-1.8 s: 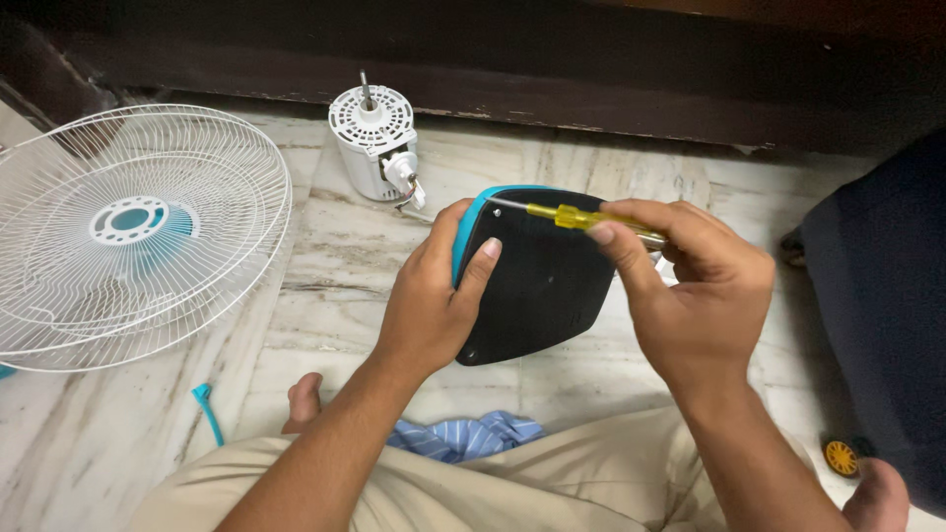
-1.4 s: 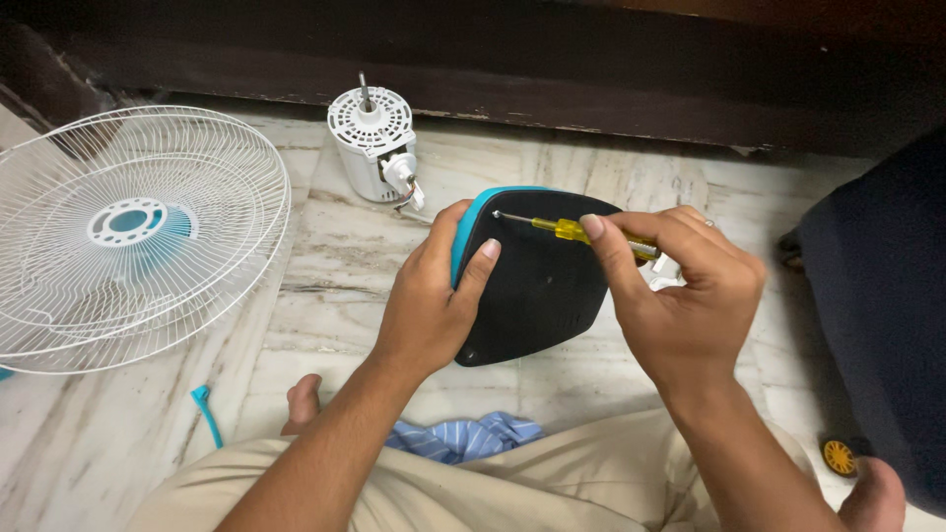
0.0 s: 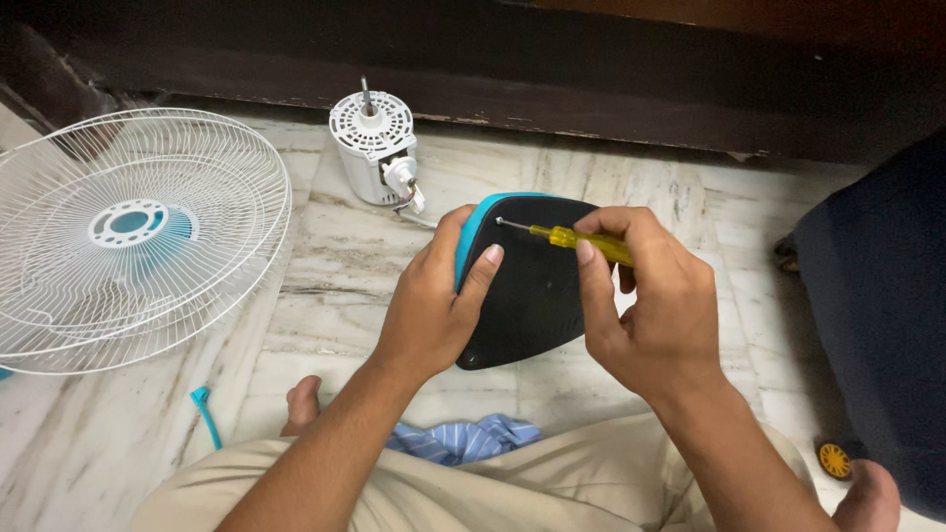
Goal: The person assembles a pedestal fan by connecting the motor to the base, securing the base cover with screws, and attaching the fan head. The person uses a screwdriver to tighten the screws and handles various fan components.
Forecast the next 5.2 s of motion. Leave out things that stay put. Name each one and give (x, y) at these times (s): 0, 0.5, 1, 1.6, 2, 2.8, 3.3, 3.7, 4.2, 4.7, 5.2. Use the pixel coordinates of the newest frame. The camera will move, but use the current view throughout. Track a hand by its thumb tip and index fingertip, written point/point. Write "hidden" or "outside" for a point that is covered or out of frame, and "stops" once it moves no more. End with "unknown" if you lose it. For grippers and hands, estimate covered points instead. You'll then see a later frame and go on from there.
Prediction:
yellow-handled screwdriver: (571, 239) (563, 232) (554, 243) (554, 245) (553, 247) (557, 248) (566, 239) (570, 241) (568, 239) (570, 239) (794, 192)
small silver screw: (500, 220) (488, 216) (491, 215) (488, 215) (487, 214) (493, 217) (499, 221) (507, 226) (504, 223) (505, 224) (466, 206)
left hand: (495, 249)/(478, 210) (487, 243)/(470, 207) (489, 244)/(470, 207) (485, 243)/(469, 207) (486, 244)/(467, 207) (490, 250)/(473, 213) (496, 249)/(477, 209) (500, 257)/(481, 219) (497, 252)/(480, 216) (499, 254)/(480, 216) (470, 239)/(455, 206)
right hand: (579, 248)/(594, 230) (566, 256)/(583, 212) (551, 273)/(577, 240) (552, 261)/(572, 243) (578, 246)/(587, 237) (569, 246)/(587, 243) (580, 247)/(593, 227) (582, 236)/(594, 232) (582, 232)/(594, 234) (586, 226)/(598, 235) (852, 181)/(854, 204)

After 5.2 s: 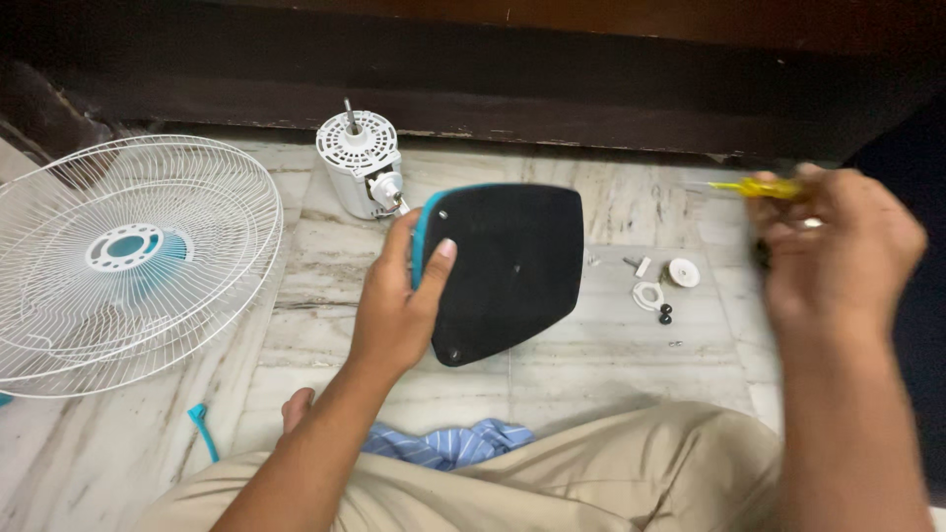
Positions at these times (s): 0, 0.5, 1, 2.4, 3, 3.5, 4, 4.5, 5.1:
turquoise fan base with black bottom cover: (503, 272) (462, 219) (448, 220) (458, 228) (485, 250) (496, 273) (494, 279) (481, 287) (451, 303)
yellow-handled screwdriver: (754, 188) (734, 252) (680, 286) (679, 280) (707, 277) (694, 291) (681, 294) (677, 238) (604, 290)
small black rubber foot: (665, 309) (665, 309) (663, 311) (613, 229) (688, 297) (668, 308) (664, 310) (639, 252) (546, 296)
small silver screw: (442, 214) (345, 187) (331, 187) (348, 187) (387, 189) (434, 207) (450, 219) (453, 248) (403, 286)
left hand: (447, 246)/(433, 215) (361, 211)/(365, 200) (347, 206)/(351, 197) (359, 209)/(367, 199) (399, 217)/(389, 196) (441, 237)/(438, 212) (453, 248)/(440, 217) (448, 271)/(437, 228) (407, 305)/(392, 264)
right hand: (806, 175)/(808, 197) (712, 283)/(707, 276) (662, 312)/(679, 308) (635, 228)/(622, 232) (692, 300)/(691, 298) (672, 309)/(678, 311) (666, 308)/(678, 314) (643, 249)/(650, 247) (548, 299)/(549, 287)

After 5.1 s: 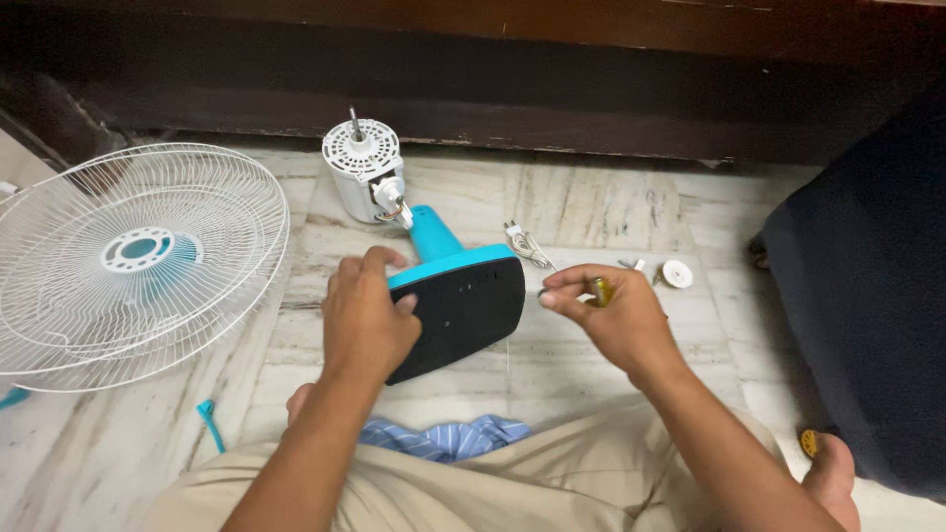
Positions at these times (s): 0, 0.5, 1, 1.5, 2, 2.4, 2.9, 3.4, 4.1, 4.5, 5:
turquoise fan base with black bottom cover: (451, 303) (441, 290) (441, 290) (441, 290) (441, 290) (441, 290) (452, 301) (498, 305) (498, 318) (503, 329) (500, 328)
yellow-handled screwdriver: (600, 291) (575, 308) (571, 309) (567, 306) (564, 307) (552, 308) (596, 290) (609, 281) (586, 269) (566, 260) (566, 259)
small black rubber foot: (544, 294) (527, 299) (509, 304) (505, 308) (503, 299) (512, 297) (554, 269) (568, 248) (541, 250) (528, 249) (524, 252)
small silver screw: (405, 285) (369, 313) (369, 313) (369, 313) (369, 313) (369, 313) (364, 312) hidden hidden hidden hidden
small silver screw: (538, 294) (511, 306) (505, 304) (503, 305) (498, 298) (511, 296) (551, 264) (563, 245) (534, 249) (522, 246) hidden
left hand: (408, 305)/(394, 264) (508, 312)/(508, 298) (501, 305)/(499, 300) (500, 306)/(495, 308) (490, 289)/(505, 302) (501, 288)/(506, 298) (477, 294)/(447, 246) (467, 266)/(442, 239) (471, 284)/(471, 218) (481, 295)/(489, 229) (482, 300)/(496, 235)
right hand: (545, 299)/(547, 288) (518, 310)/(518, 306) (517, 311)/(513, 295) (510, 318)/(511, 306) (504, 310)/(503, 285) (507, 304)/(510, 293) (553, 272)/(547, 273) (572, 254)/(567, 245) (540, 257)/(537, 254) (525, 258)/(526, 247) (522, 258)/(529, 244)

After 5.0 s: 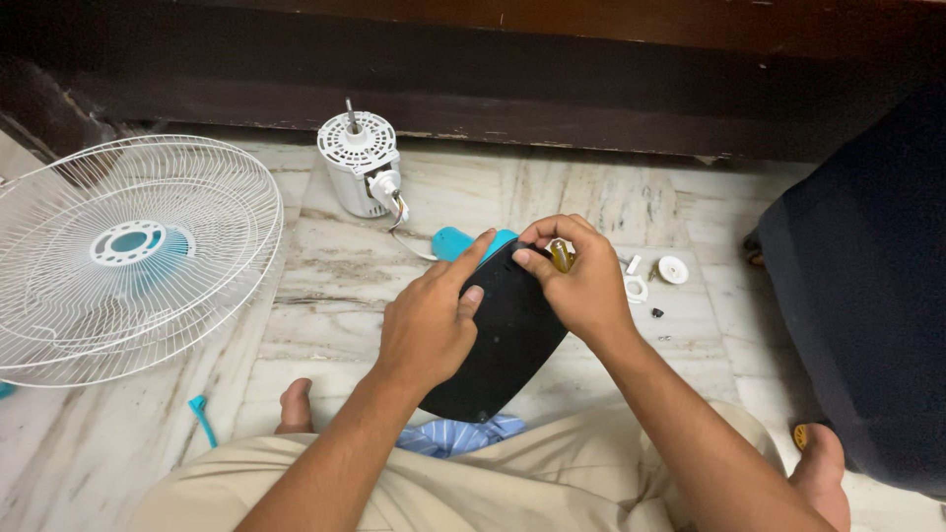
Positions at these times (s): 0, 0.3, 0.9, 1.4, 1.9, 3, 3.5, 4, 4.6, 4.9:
turquoise fan base with black bottom cover: (495, 325) (483, 315) (465, 307) (444, 297) (436, 289) stops
yellow-handled screwdriver: (562, 256) (560, 255) (542, 250) (542, 257) (572, 270) (535, 276) (525, 275) (529, 284) (530, 275) (519, 268)
small black rubber foot: (519, 248) (518, 247) (507, 248) (494, 255) (495, 245) stops
small silver screw: hidden hidden (360, 326) (350, 307) (350, 298) stops
left hand: (477, 297)/(491, 231) (470, 286)/(494, 224) (457, 279)/(490, 228) (497, 267)/(506, 245) (495, 256)/(496, 241) stops
right hand: (517, 255)/(525, 241) (515, 255)/(512, 232) (504, 253)/(496, 230) (501, 265)/(514, 231) (567, 219)/(569, 233) (540, 286)/(544, 301) (537, 281)/(531, 299) (522, 290)/(538, 283) (522, 277)/(541, 271) (520, 282)/(538, 282)

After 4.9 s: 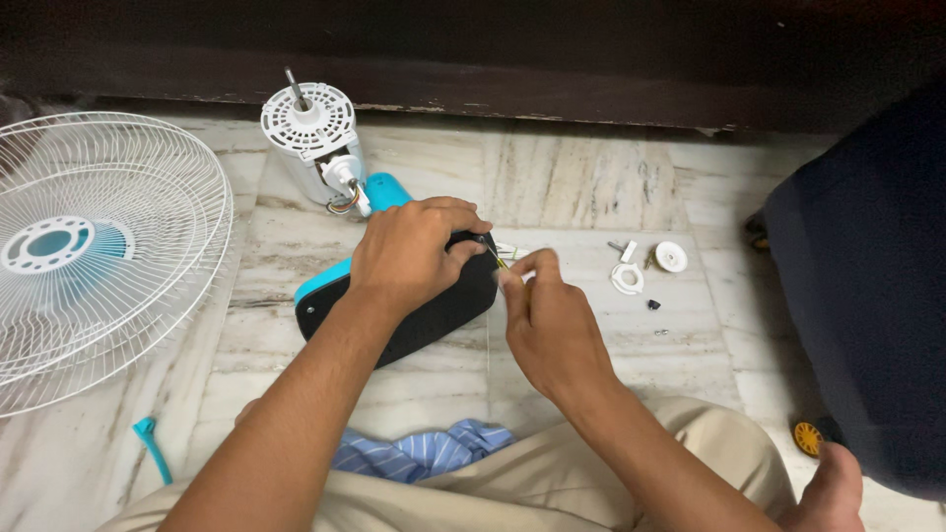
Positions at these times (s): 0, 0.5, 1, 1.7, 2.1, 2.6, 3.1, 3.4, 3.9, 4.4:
yellow-handled screwdriver: (504, 266) (502, 258) (503, 260) (521, 282) (519, 274) (513, 269) (516, 270) (526, 274) (520, 270) (521, 286)
left hand: (473, 249)/(482, 230) (472, 249)/(481, 232) (474, 249)/(481, 231) (475, 249)/(482, 231) (478, 249)/(483, 231) (471, 253)/(483, 230) (470, 251)/(480, 211) (476, 253)/(473, 222) stops
right hand: (505, 282)/(525, 281) (503, 271)/(515, 283) (503, 264)/(514, 281) (502, 261)/(513, 270) (499, 264)/(514, 261) (494, 269)/(509, 264) (497, 261)/(519, 257) (503, 255)/(513, 262) (495, 266)/(514, 259) (507, 255)/(502, 281)

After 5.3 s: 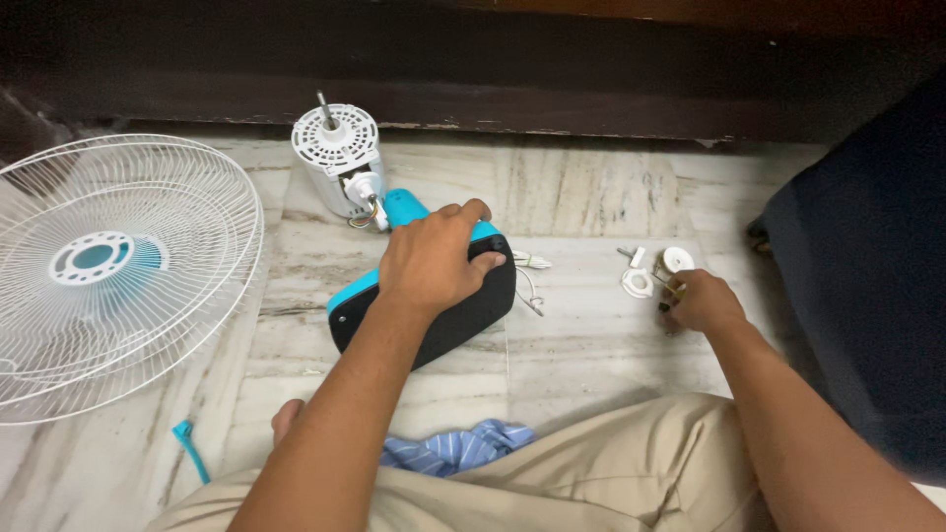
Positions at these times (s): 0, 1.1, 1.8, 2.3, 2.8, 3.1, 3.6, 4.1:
turquoise fan base with black bottom cover: (432, 296) (478, 290) (424, 310) (425, 328) (415, 232) (420, 215) (478, 289) (488, 305)
yellow-handled screwdriver: (674, 288) (651, 240) (600, 244) (596, 245) (607, 240) (613, 238) (621, 228) (618, 209)
white fan motor: (340, 161) (340, 161) (356, 167) (344, 218) (305, 325) (339, 324) (312, 255) (315, 271)
small black rubber foot: (498, 244) (458, 175) (374, 186) (385, 199) (294, 174) (284, 166) (397, 180) (425, 187)
small black rubber foot: (664, 307) (607, 237) (566, 240) (559, 244) (571, 231) (576, 229) (586, 218) (577, 206)
small silver screw: (341, 318) hidden (313, 396) (304, 402) (352, 336) (389, 319) (399, 395) (403, 406)
small silver screw: (498, 245) (458, 175) (374, 184) (385, 197) (294, 172) (284, 164) (397, 179) (425, 186)
left hand: (498, 259)/(478, 220) (489, 215)/(438, 227) (406, 208)/(401, 238) (416, 217)/(403, 253) (316, 173)/(341, 208) (313, 164)/(345, 198) (425, 200)/(407, 216) (448, 212)/(434, 221)
right hand: (671, 319)/(668, 297) (609, 235)/(602, 223) (572, 239)/(561, 238) (563, 240)/(550, 240) (576, 231)/(567, 230) (581, 228)/(573, 231) (596, 213)/(582, 213) (592, 201)/(578, 203)

